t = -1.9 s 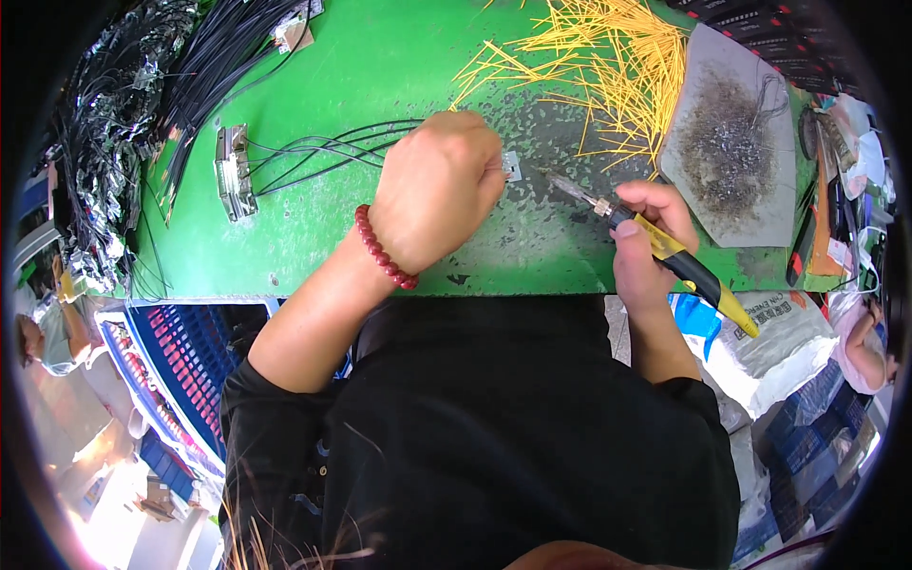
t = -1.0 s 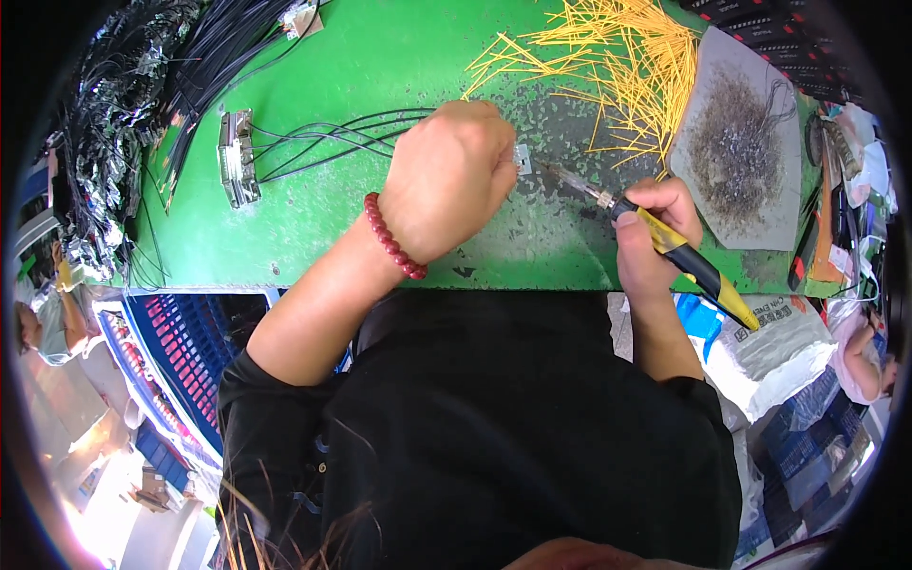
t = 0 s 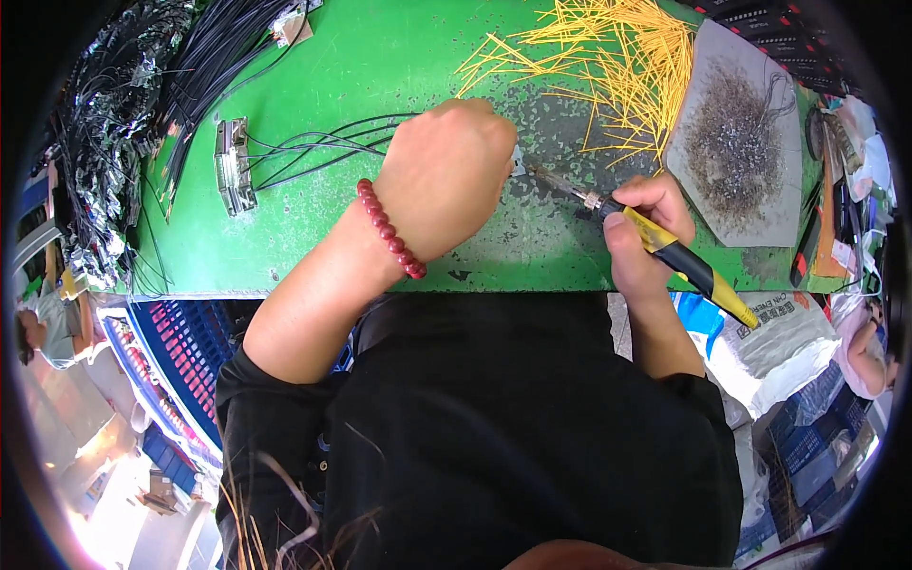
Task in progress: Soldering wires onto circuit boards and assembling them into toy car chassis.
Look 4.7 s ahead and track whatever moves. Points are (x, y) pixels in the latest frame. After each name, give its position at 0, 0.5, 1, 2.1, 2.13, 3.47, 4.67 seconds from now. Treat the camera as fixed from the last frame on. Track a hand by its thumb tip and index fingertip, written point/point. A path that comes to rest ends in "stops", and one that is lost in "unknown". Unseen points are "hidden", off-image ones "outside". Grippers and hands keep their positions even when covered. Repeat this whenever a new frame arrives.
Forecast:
yellow and black soldering iron: (650, 235) (644, 229) (657, 230) (713, 218) (694, 207) (841, 178) (588, 24)
black toy car body shell: hidden hidden hidden hidden hidden (468, 124) (405, 38)
left hand: (499, 157)/(483, 155) (500, 156)/(483, 155) (500, 154)/(482, 152) (259, 44)/(259, 42) (254, 45)/(254, 42) (172, 400)/(147, 391) (464, 132)/(460, 127)
right hand: (603, 213)/(622, 201) (591, 209)/(610, 195) (611, 208)/(632, 193) (707, 167)/(708, 141) (678, 160)/(679, 140) unknown

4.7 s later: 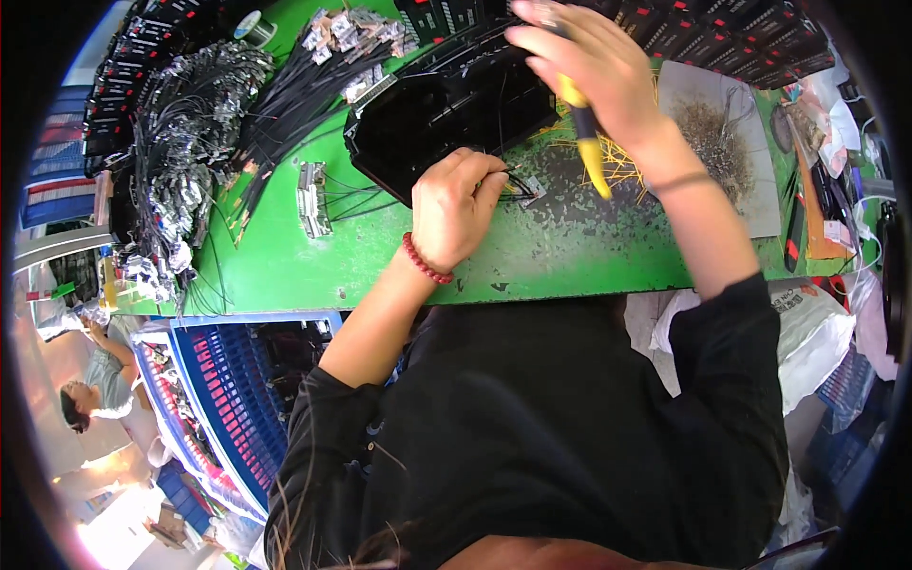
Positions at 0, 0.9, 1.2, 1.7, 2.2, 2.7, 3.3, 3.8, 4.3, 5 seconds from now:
yellow and black soldering iron: (571, 91) (608, 203) (606, 206) (611, 199) (607, 195) (590, 189) (568, 202) (574, 210) (656, 201) (775, 235)
black toy car body shell: (456, 108) (458, 131) stops
left hand: (500, 176)/(497, 172) (526, 189)/(524, 184) (526, 186)/(524, 183) (528, 187)/(524, 185) (529, 190)/(524, 188) (530, 190)/(525, 186) (524, 194)/(518, 192) (528, 190)/(523, 189) stops
right hand: (538, 45)/(520, 31) (556, 189)/(572, 162) (556, 190)/(570, 167) (564, 190)/(570, 160) (560, 187)/(566, 154) (545, 188)/(552, 149) (543, 199)/(528, 168) (552, 206)/(543, 165) (625, 186)/(626, 140) (758, 206)/(763, 206)

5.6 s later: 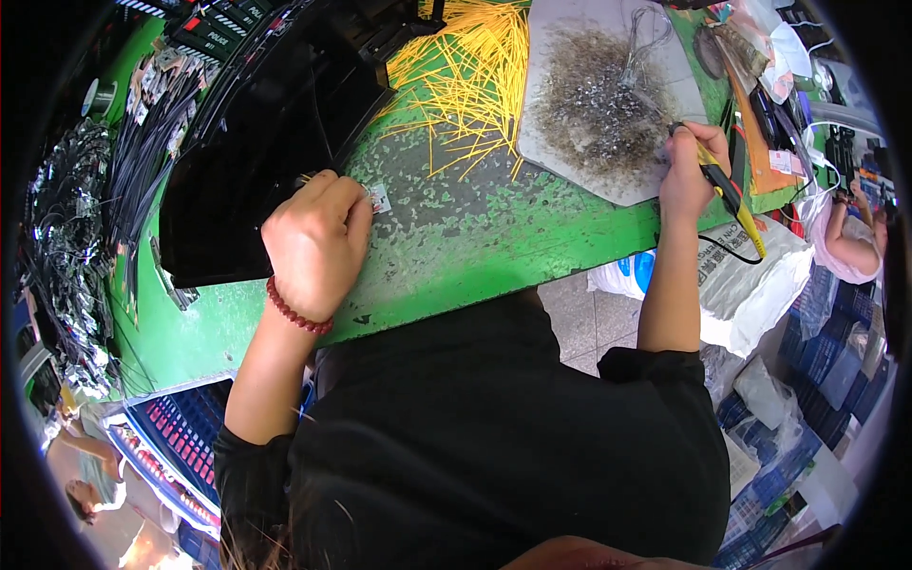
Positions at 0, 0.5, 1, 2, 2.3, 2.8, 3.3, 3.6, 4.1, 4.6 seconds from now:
yellow and black soldering iron: (705, 160) (580, 216) (517, 215) (518, 217) (513, 214) (525, 220) (520, 215) (528, 220) (524, 218) (514, 215)
right hand: (679, 127)/(685, 126) (536, 202)/(548, 182) (465, 206)/(481, 190) (462, 214)/(482, 192) (464, 209)/(475, 192) (472, 209)/(486, 191) (471, 208)/(482, 190) (477, 212)/(492, 192) (476, 209)/(490, 193) (460, 209)/(473, 191)

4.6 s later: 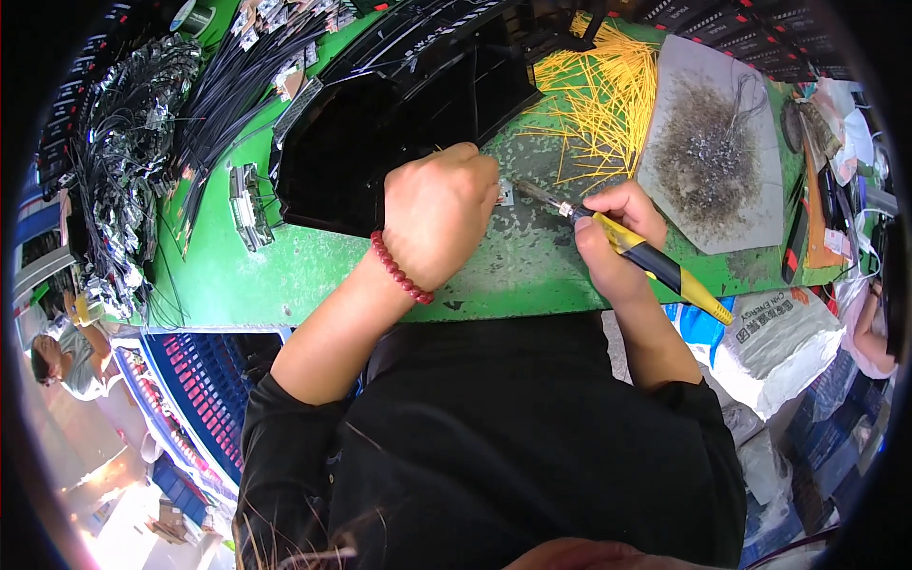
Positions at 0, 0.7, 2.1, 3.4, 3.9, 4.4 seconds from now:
yellow and black soldering iron: (621, 239) (628, 239) hidden (542, 240) (562, 242) (550, 240)
small circuit board with black wires: (504, 192) (506, 189) (505, 186) (509, 217) stops
left hand: (489, 186)/(482, 187) (490, 186)/(483, 187) (491, 184)/(484, 183) (492, 203)/(483, 205) stops

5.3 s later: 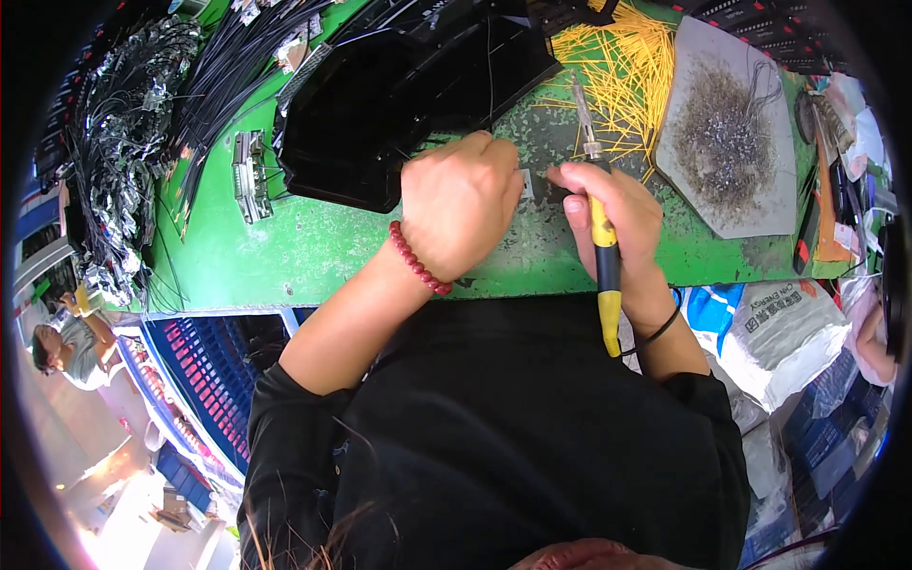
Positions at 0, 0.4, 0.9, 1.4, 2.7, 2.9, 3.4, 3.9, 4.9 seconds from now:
yellow and black soldering iron: (601, 224) (629, 227) (655, 238) (639, 238) (590, 204) (594, 178) (581, 219) (627, 207) (634, 207)
left hand: (513, 170)/(504, 174) (507, 173)/(499, 179) (511, 175)/(495, 182) (512, 176)/(494, 181) (512, 188)/(514, 170) (511, 190)/(508, 175) (506, 175)/(522, 155) (498, 181)/(536, 169) (532, 196)/(531, 185)
right hand: (566, 193)/(561, 170) (582, 210)/(591, 167) (615, 219)/(623, 203) (596, 225)/(608, 208) (547, 183)/(552, 160) (553, 171)/(556, 143) (562, 197)/(550, 184) (576, 182)/(588, 161) (562, 195)/(595, 150)

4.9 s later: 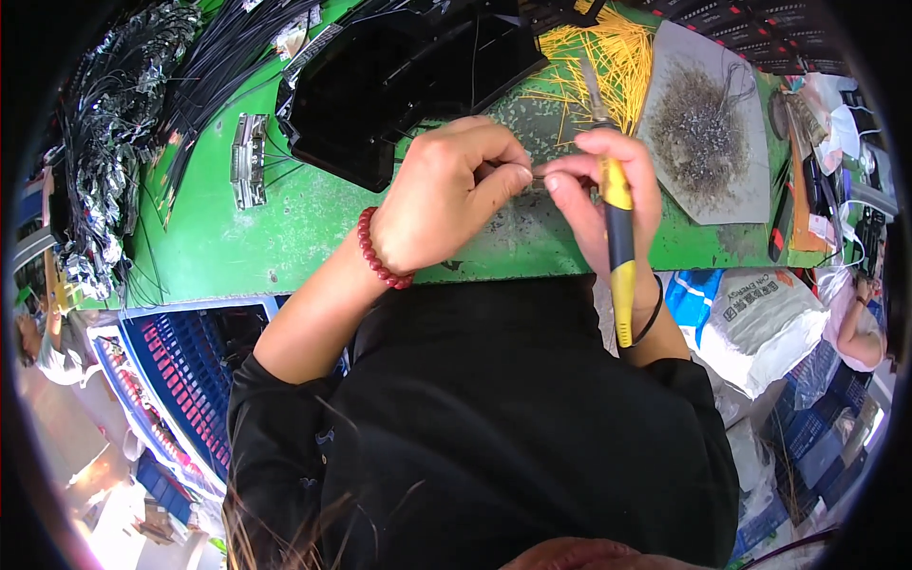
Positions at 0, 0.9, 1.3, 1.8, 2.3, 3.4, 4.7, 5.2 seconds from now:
yellow and black soldering iron: (616, 188) (617, 207) (611, 203) (608, 205) (602, 210) (637, 237) (631, 237) (636, 210)
left hand: (518, 179)/(518, 167) (520, 180)/(516, 175) (519, 189)/(514, 186) (518, 189)/(511, 186) (514, 199)/(513, 190) (501, 168)/(500, 166) stops
right hand: (547, 178)/(579, 135) (540, 201)/(580, 157) (538, 205)/(569, 157) (535, 205)/(568, 159) (537, 198)/(566, 159) (600, 229)/(613, 207) (597, 227)/(608, 209) (601, 202)/(628, 161)

